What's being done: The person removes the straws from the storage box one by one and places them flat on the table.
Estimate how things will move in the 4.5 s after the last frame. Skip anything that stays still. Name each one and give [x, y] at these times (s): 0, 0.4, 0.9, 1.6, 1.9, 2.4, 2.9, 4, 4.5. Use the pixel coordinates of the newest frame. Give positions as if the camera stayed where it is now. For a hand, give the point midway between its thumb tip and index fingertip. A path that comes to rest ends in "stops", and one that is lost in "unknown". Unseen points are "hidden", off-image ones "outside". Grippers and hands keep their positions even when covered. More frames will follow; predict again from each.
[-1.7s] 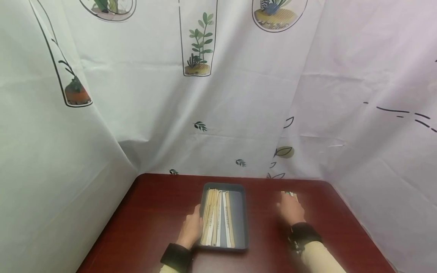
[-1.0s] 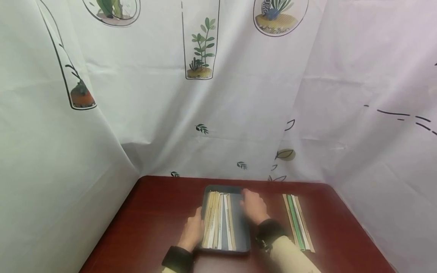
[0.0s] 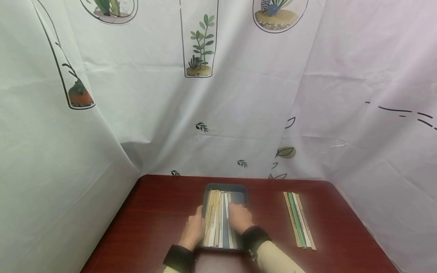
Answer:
brown paper-wrapped straw: [232, 219] [232, 219] [232, 219] [232, 220] [233, 219] [244, 211] [268, 206] [285, 218] [293, 220]
right hand: [231, 219] [231, 221] [230, 219] [230, 218] [230, 218] [243, 210] [269, 202] [287, 216] [292, 220]

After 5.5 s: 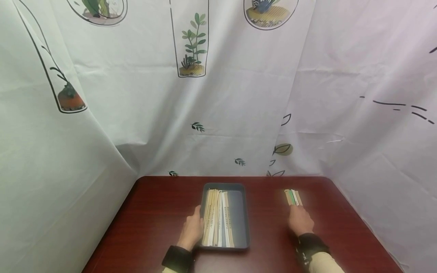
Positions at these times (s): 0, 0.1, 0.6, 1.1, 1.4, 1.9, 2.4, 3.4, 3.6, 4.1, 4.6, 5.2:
tan paper-wrapped straw: [229, 218] [229, 218] [229, 218] [229, 218] [229, 218] [229, 218] [229, 218] [228, 219] [228, 219] [228, 219] [232, 215] [248, 198]
right hand: [294, 218] [294, 218] [290, 212] [262, 196] [244, 198] [231, 208] [230, 212] [225, 215] [226, 217] [227, 217] [230, 211] [246, 193]

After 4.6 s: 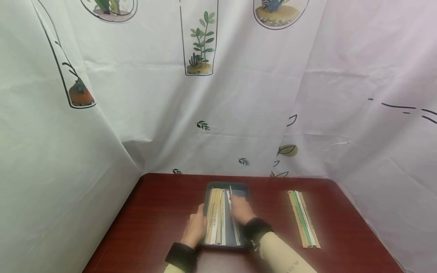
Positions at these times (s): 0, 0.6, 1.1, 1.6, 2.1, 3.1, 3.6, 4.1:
tan paper-wrapped straw: [235, 215] [252, 197] [277, 194] [288, 207] [291, 216] [295, 218] stops
right hand: [233, 210] [250, 193] [276, 187] [289, 199] [292, 210] [299, 215] [298, 215] [287, 205]

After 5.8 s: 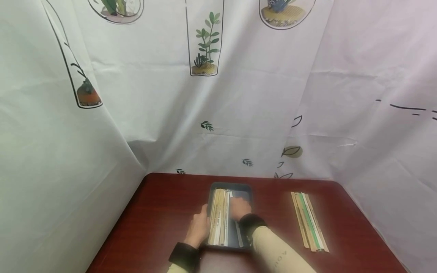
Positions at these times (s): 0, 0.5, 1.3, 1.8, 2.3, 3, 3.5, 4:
white paper-wrapped straw: [236, 218] [235, 218] [236, 216] [247, 203] [266, 204] [283, 215] [287, 219] [291, 219]
right hand: [230, 211] [231, 212] [234, 210] [246, 197] [263, 198] [283, 210] [289, 215] [293, 215]

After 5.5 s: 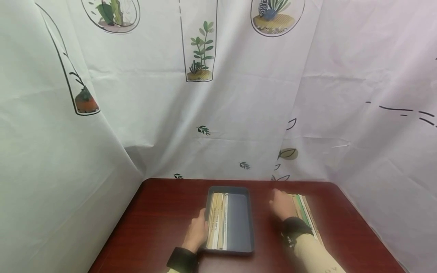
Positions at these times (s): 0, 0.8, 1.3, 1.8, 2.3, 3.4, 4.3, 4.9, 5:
right hand: [276, 201] [235, 201] [226, 215] [224, 218] [223, 217] [222, 218] [227, 215] [228, 211] [228, 211]

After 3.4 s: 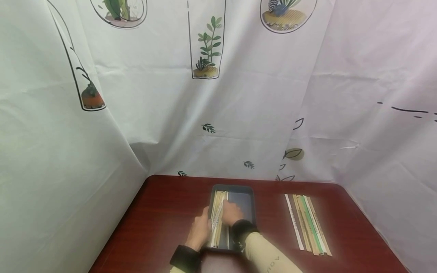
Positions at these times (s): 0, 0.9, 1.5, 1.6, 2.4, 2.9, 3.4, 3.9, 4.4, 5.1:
thin white wrapped straw: [228, 221] [232, 218] [232, 216] [233, 216] [264, 208] [276, 215] [279, 219] [285, 220] stops
right hand: [225, 217] [230, 215] [231, 211] [231, 210] [262, 200] [273, 206] [277, 209] [281, 213] [285, 214] [287, 215]

